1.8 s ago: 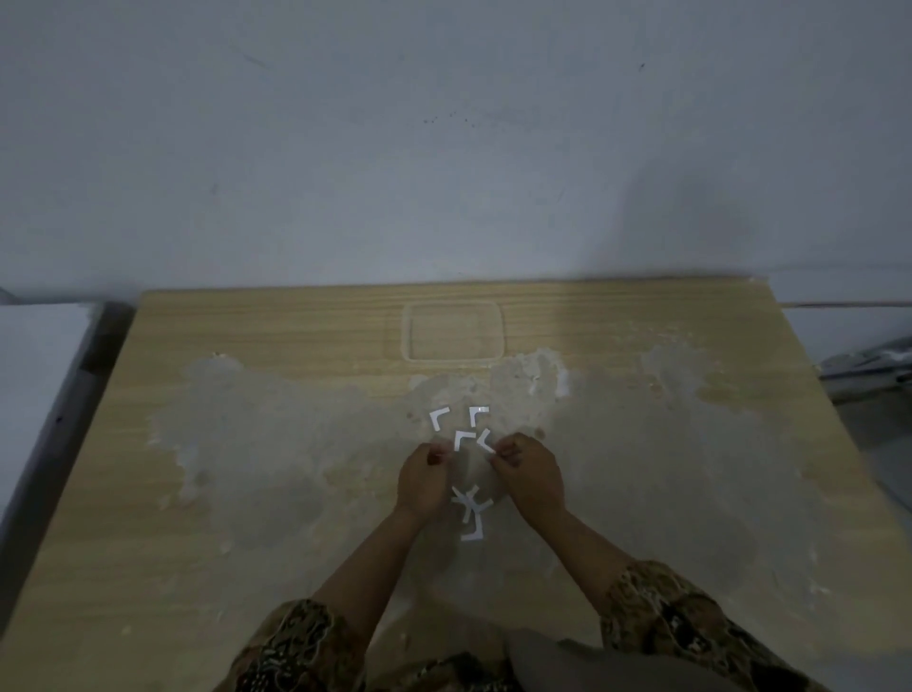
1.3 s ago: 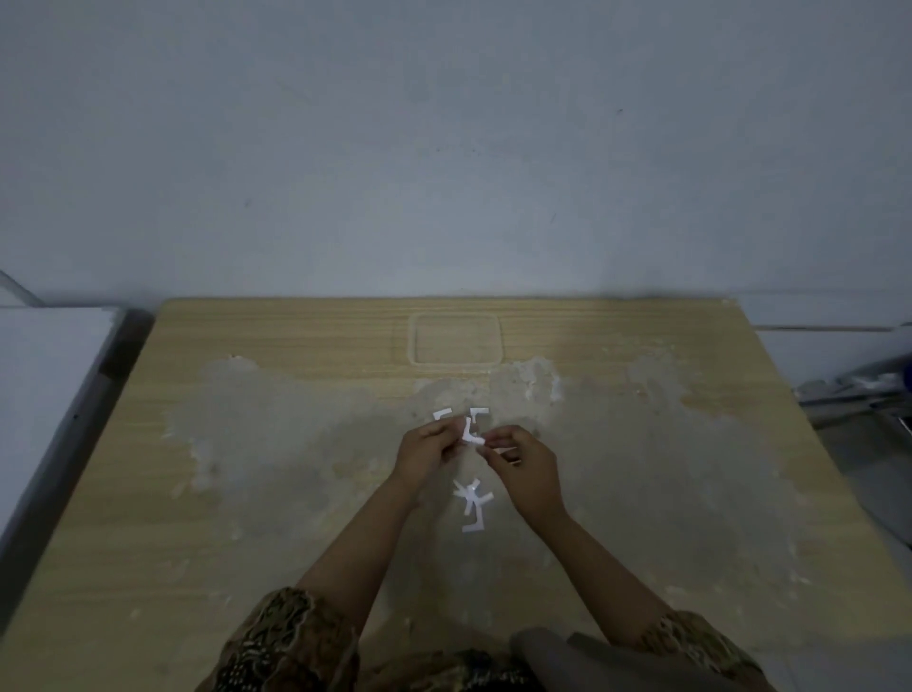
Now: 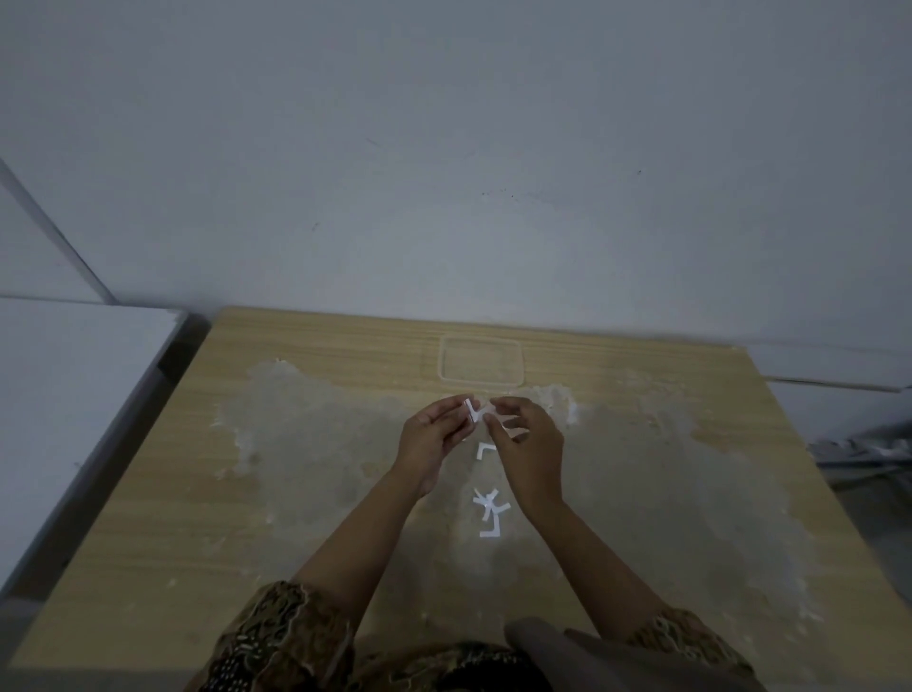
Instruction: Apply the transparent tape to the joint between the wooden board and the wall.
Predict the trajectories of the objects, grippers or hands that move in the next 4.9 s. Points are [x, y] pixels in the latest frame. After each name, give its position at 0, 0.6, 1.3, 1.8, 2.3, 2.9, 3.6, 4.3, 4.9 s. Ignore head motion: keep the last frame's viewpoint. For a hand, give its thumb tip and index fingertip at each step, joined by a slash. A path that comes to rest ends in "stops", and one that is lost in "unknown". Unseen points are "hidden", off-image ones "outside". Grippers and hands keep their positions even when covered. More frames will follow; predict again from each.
clear plastic corner guard: [473, 411] [471, 416] [473, 424] [464, 421] [446, 425] [445, 432] [470, 425] [522, 503] [314, 607]
white L-shaped backing paper: [472, 411] [471, 417] [476, 428] [471, 427] [483, 445] [464, 511] [471, 508] stops
left hand: [466, 411]/[473, 398] [464, 413]/[474, 407] [467, 420]/[477, 416] [454, 418]/[465, 410] [437, 420]/[445, 411] [435, 428]/[443, 421] [456, 418]/[464, 409] [507, 497]/[519, 521] [293, 626]/[298, 597]
right hand: [487, 416]/[491, 403] [479, 419]/[476, 403] [485, 416]/[481, 413] [486, 429]/[481, 427] [498, 441]/[495, 442] [476, 499]/[477, 501] [483, 439]/[486, 424] [555, 517]/[552, 508] [343, 602]/[337, 602]

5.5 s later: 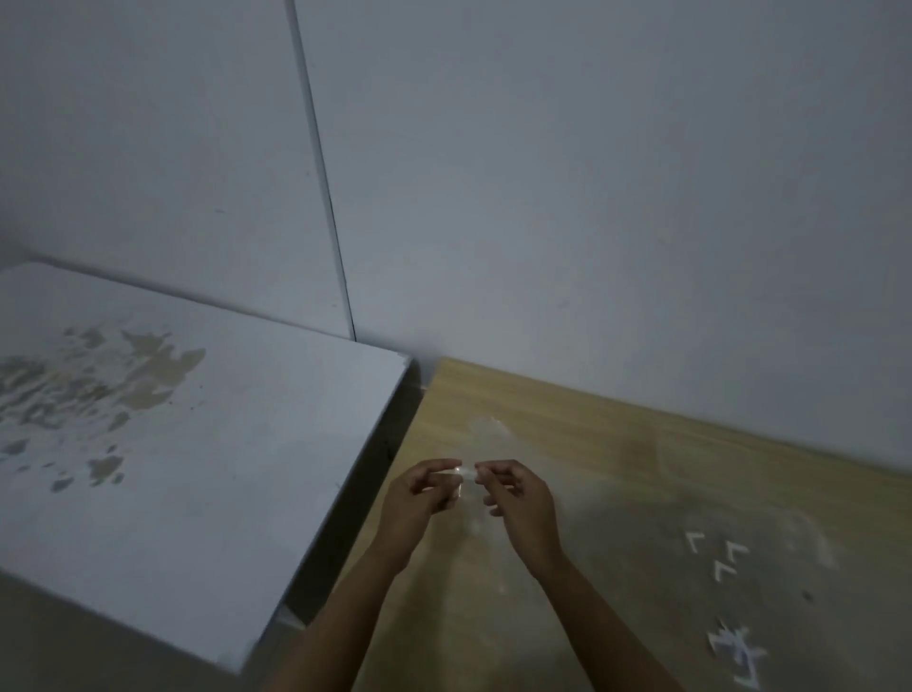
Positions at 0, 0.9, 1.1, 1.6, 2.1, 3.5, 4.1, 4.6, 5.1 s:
clear plastic corner guard: [467, 474] [428, 345] [430, 346] [439, 346] [442, 345] stops
left hand: [458, 483]/[460, 466] [429, 356]/[431, 356] [430, 356]/[435, 353] [439, 355]/[440, 355] [436, 361]/[438, 365] [443, 358]/[449, 367] stops
right hand: [484, 471]/[479, 473] [460, 402]/[451, 399] [460, 392]/[452, 390] [459, 376]/[450, 370] [452, 373]/[451, 353] [455, 355]/[465, 372] [453, 352]/[460, 362] stops

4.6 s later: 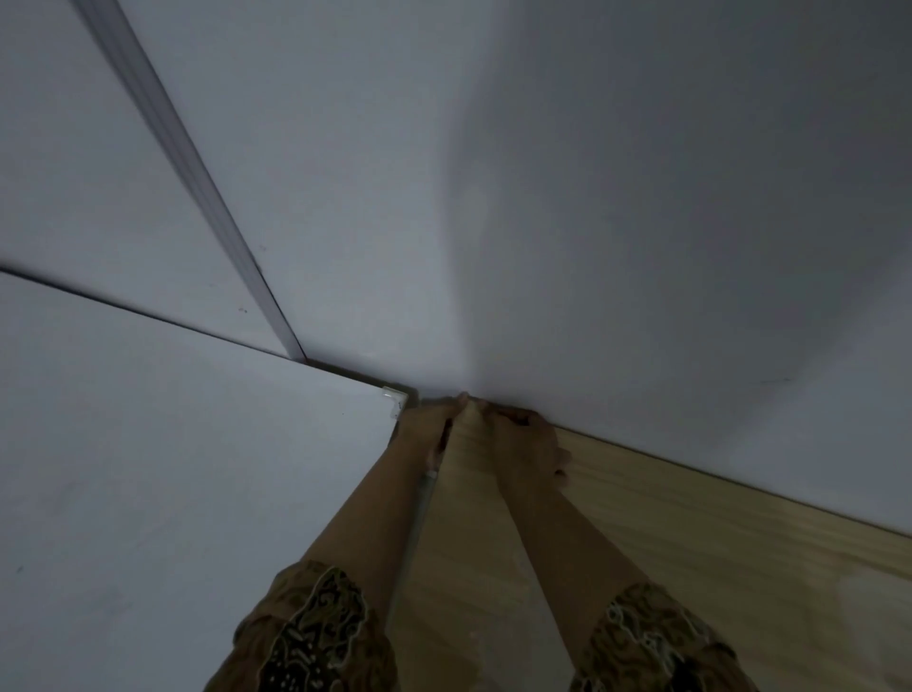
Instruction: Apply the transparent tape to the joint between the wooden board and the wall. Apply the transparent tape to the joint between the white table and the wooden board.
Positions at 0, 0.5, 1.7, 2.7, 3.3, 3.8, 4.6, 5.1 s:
left hand: [469, 400]/[471, 408] [467, 401]/[466, 409] [467, 409]/[470, 414] [465, 412]/[471, 419] [457, 421]/[458, 422] [430, 514]/[426, 477] outside outside
right hand: [487, 400]/[495, 415] [488, 407]/[495, 410] [494, 407]/[499, 412] [493, 409]/[498, 410] [503, 414]/[499, 413] [556, 559]/[538, 520] outside outside

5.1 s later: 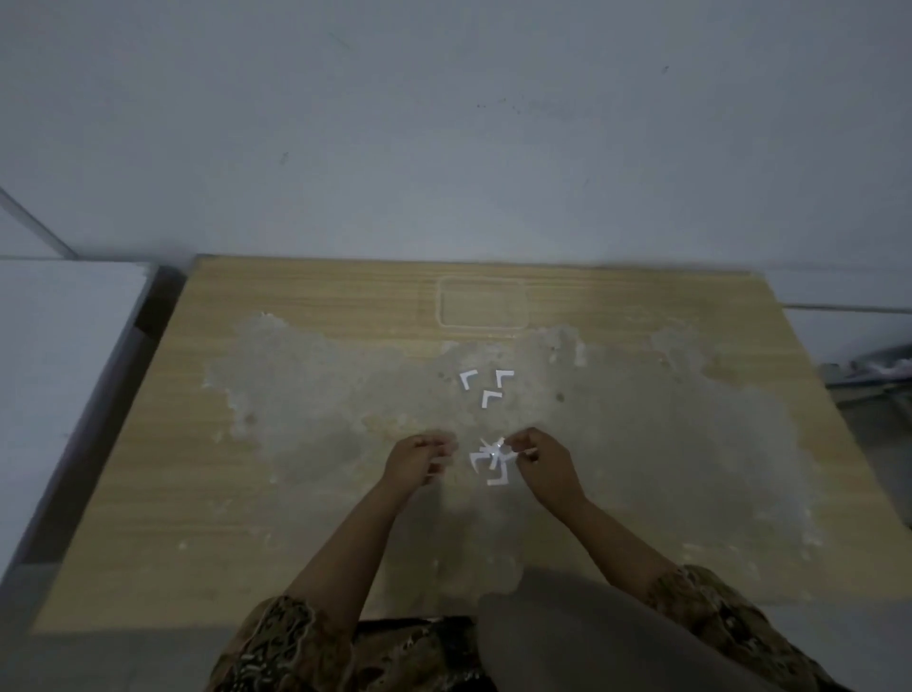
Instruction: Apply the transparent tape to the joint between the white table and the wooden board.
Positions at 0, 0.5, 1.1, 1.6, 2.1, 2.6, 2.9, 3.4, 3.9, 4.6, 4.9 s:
clear plastic corner guard: [489, 397] [486, 397] [500, 418] [472, 406] [444, 405] [443, 403] [442, 401] [424, 395] [424, 408] [415, 404] [391, 417]
white L-shaped backing paper: [489, 397] [486, 397] [500, 418] [472, 406] [442, 405] [442, 408] [442, 402] [436, 401] [477, 469] hidden hidden
left hand: [439, 449]/[451, 443] [471, 434]/[478, 429] [471, 426]/[475, 420] [466, 412]/[469, 396] [438, 397]/[446, 385] [442, 393]/[453, 387] [440, 389]/[451, 379] [419, 383]/[424, 367] [419, 402]/[422, 387] [407, 394]/[406, 387] [379, 417]/[376, 403]
right hand: [531, 462]/[513, 449] [507, 416]/[488, 381] [506, 415]/[515, 412] [479, 409]/[479, 411] [465, 404]/[467, 397] [451, 403]/[443, 382] [459, 390]/[455, 386] [460, 400]/[462, 405] [492, 470]/[496, 464] [431, 410]/[431, 402] [405, 420]/[404, 417]

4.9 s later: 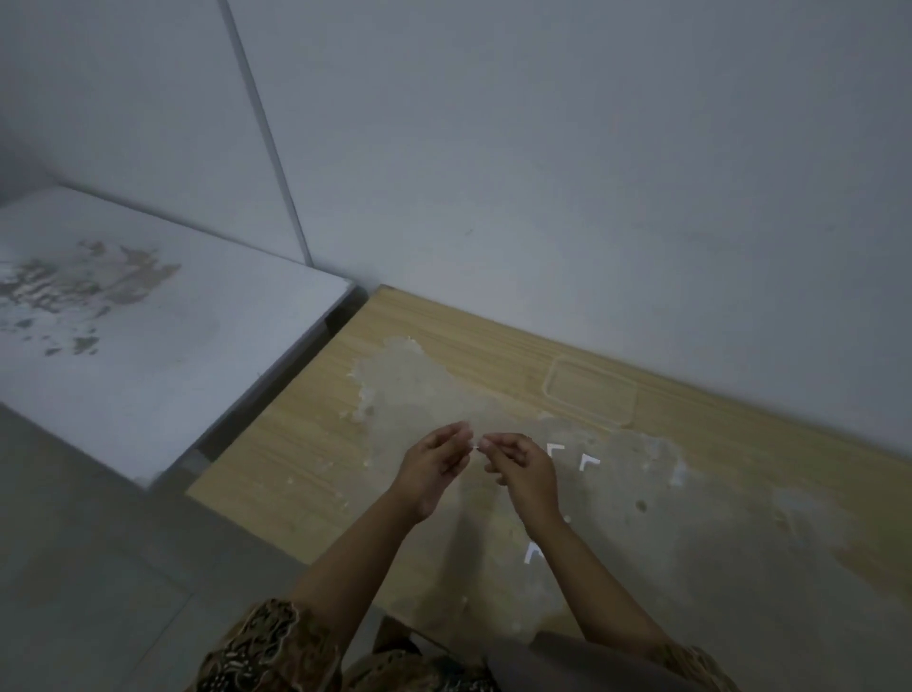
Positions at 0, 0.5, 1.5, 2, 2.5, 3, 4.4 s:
clear plastic corner guard: [475, 442] [373, 433] [195, 471] [187, 493] [188, 498] stops
left hand: [466, 435]/[467, 424] [363, 429]/[365, 417] [191, 470]/[199, 466] [178, 493]/[188, 489] [177, 497]/[183, 489] [181, 493]/[193, 493] [180, 489]/[189, 491]
right hand: [485, 443]/[485, 442] [376, 433]/[379, 435] [187, 479]/[195, 479] [182, 499]/[182, 499] [188, 506]/[183, 502] [192, 504]/[186, 507] [190, 501]/[192, 509]

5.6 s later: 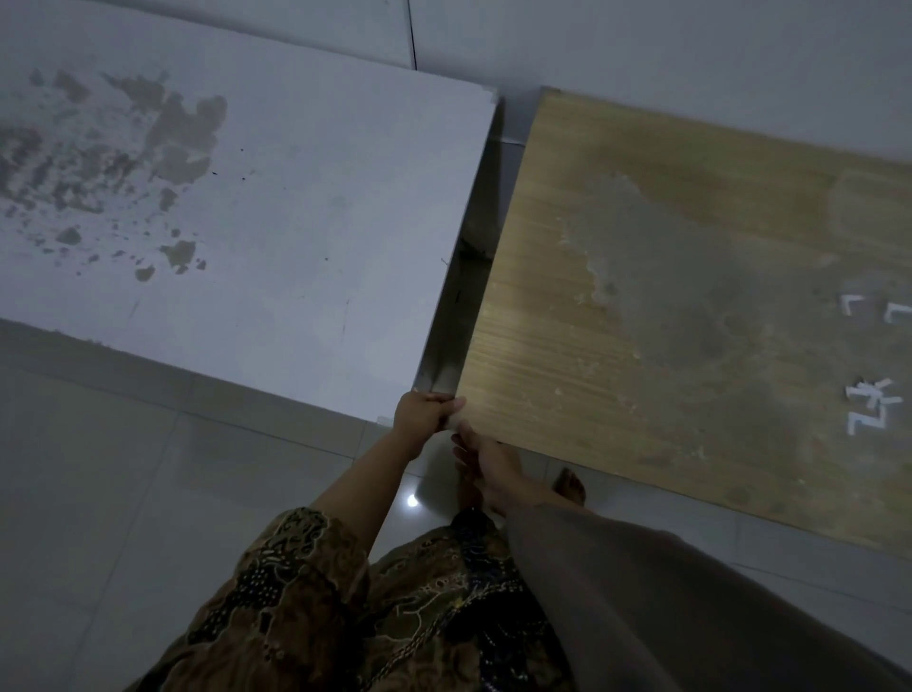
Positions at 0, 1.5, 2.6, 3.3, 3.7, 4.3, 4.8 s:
left hand: [462, 401]/[457, 399] [448, 411]/[464, 413] [464, 400]/[461, 411] [449, 398]/[463, 409] [447, 416]/[458, 408] [450, 409]/[456, 407] [451, 403]/[455, 409]

